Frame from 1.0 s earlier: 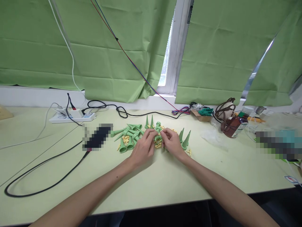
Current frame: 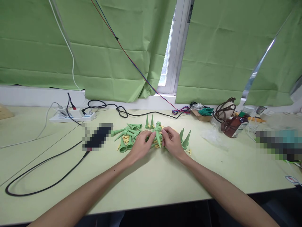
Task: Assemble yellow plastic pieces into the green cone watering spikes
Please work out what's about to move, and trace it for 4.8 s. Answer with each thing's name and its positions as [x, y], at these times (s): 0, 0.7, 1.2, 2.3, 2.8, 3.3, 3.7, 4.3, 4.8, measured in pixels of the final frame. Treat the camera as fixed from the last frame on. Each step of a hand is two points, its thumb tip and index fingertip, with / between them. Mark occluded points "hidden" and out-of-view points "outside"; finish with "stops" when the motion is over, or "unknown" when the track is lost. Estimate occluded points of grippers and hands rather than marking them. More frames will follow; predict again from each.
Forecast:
left hand: [155, 132]/[153, 142] [157, 136]/[156, 134] [157, 138]/[157, 132] [157, 141]/[161, 133] [154, 140]/[163, 135] [153, 138]/[158, 132] [154, 132]/[151, 143] [158, 136]/[153, 143] [157, 139]/[157, 139]

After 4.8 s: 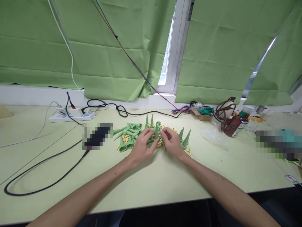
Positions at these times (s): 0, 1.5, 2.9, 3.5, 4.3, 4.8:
left hand: [157, 138]/[157, 138] [155, 136]/[155, 139] [159, 140]/[156, 140] [157, 140]/[158, 137] [149, 140]/[152, 137] [151, 132]/[155, 137]

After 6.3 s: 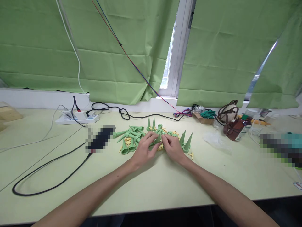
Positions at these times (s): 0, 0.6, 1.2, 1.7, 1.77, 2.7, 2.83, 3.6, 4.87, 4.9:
left hand: [159, 142]/[160, 142] [158, 142]/[162, 139] [155, 135]/[153, 144] [156, 135]/[153, 147] [157, 136]/[152, 147] [160, 143]/[152, 150] [160, 144]/[153, 150] [162, 147]/[164, 147] [153, 140]/[158, 132] [154, 140]/[157, 131]

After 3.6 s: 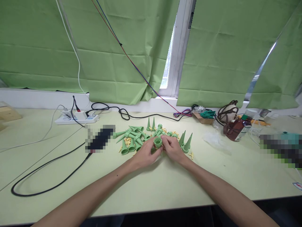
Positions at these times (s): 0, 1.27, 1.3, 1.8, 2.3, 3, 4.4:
left hand: [162, 147]/[164, 147] [153, 141]/[158, 132] [154, 140]/[157, 131] [155, 136]/[152, 146] [157, 138]/[155, 147] [160, 143]/[157, 148] [158, 142]/[163, 138]

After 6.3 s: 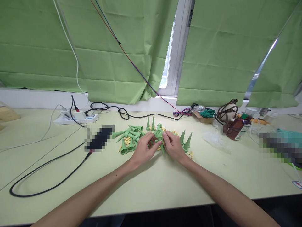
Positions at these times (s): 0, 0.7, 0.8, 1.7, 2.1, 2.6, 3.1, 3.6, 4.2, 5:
left hand: [161, 141]/[155, 145] [159, 142]/[158, 141] [157, 142]/[159, 141] [157, 133]/[154, 143] [159, 136]/[156, 144] [161, 140]/[159, 143] [161, 143]/[155, 145] [160, 144]/[162, 142] [156, 142]/[161, 135] [160, 137]/[158, 144]

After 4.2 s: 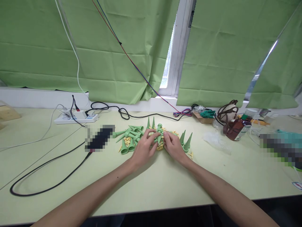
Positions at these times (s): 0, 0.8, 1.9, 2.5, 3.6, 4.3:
left hand: [157, 142]/[161, 135] [161, 137]/[158, 144] [155, 144]/[160, 139] [160, 136]/[160, 143] [161, 139]/[161, 139] [157, 134]/[156, 144]
right hand: [164, 132]/[166, 142] [164, 133]/[166, 141] [162, 134]/[167, 143] [163, 133]/[166, 142] [161, 134]/[166, 143] [157, 140]/[164, 147]

